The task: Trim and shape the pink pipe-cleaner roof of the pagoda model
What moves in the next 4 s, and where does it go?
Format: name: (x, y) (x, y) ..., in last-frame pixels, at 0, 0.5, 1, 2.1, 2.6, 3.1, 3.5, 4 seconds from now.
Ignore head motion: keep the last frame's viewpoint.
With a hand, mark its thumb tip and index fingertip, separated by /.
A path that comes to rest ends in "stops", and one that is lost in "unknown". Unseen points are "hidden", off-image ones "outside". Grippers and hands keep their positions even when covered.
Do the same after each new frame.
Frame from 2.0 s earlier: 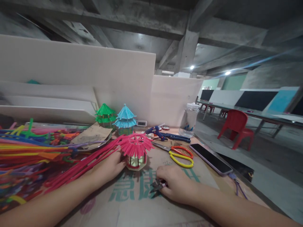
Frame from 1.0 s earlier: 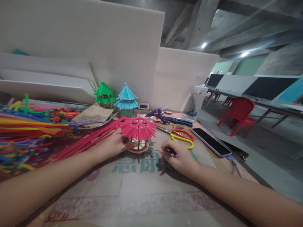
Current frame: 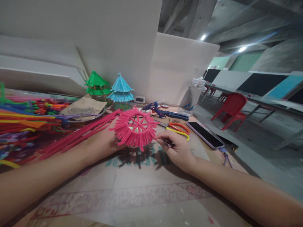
pink-roofed pipe-cleaner pagoda model: (135, 130) (136, 131) (136, 132) (138, 128) (140, 126) stops
small dark metal snips: (169, 143) (166, 147) (167, 146) hidden (173, 157) hidden hidden hidden
left hand: (131, 143)/(125, 141) (132, 145)/(130, 138) (132, 143)/(130, 139) (117, 121)/(115, 114) (143, 135)/(151, 127) (143, 134)/(147, 128) (143, 133)/(146, 130) (145, 135)/(147, 130)
right hand: (158, 140)/(155, 141) (158, 144)/(147, 133) (156, 145)/(156, 141) (164, 129)/(165, 132) (150, 135)/(149, 130) (150, 133)/(149, 138) stops

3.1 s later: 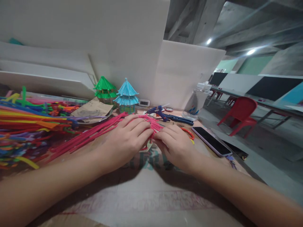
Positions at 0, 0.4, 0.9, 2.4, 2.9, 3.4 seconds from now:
pink-roofed pipe-cleaner pagoda model: (146, 129) (146, 130) (146, 130) (142, 133) (146, 137) hidden
small dark metal snips: hidden hidden hidden (170, 159) (163, 153) (164, 150)
left hand: (148, 138)/(152, 132) (147, 137)/(150, 134) (150, 139)/(151, 134) (134, 145)/(134, 130) (140, 149)/(138, 142) unknown
right hand: (154, 137)/(154, 142) (154, 139)/(152, 142) (154, 139)/(153, 142) (176, 160)/(172, 160) (165, 153)/(161, 156) (167, 147)/(162, 149)

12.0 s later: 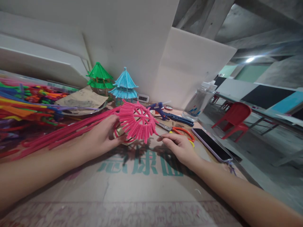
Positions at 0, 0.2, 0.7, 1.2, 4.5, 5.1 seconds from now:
small dark metal snips: (161, 137) (161, 137) (161, 137) (161, 137) (158, 143) (158, 144)
right hand: (161, 139)/(157, 142) (162, 139)/(157, 142) (162, 138)/(157, 141) (161, 139)/(157, 142) (155, 146)/(152, 145) (155, 147)/(152, 146)

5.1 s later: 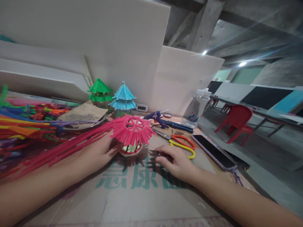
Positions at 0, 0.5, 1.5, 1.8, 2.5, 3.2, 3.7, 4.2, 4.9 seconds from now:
pink-roofed pipe-cleaner pagoda model: (132, 134) (133, 132) (134, 132) (134, 132) (135, 132) (135, 132) (135, 136) (135, 140) (133, 140)
small dark metal snips: (157, 154) (159, 150) (158, 151) (158, 150) (159, 150) (158, 150) (156, 159) (155, 162) (155, 162)
left hand: (122, 144)/(124, 139) (121, 139)/(122, 136) (122, 138)/(124, 128) (122, 138)/(123, 129) (122, 139)/(122, 134) (123, 139)/(124, 130) unknown
right hand: (154, 158)/(152, 156) (159, 151)/(154, 149) (155, 151)/(152, 157) (157, 152)/(153, 156) (157, 152)/(153, 156) (157, 153)/(153, 156) (151, 166)/(148, 162) (150, 168)/(147, 162) (151, 169)/(147, 160)

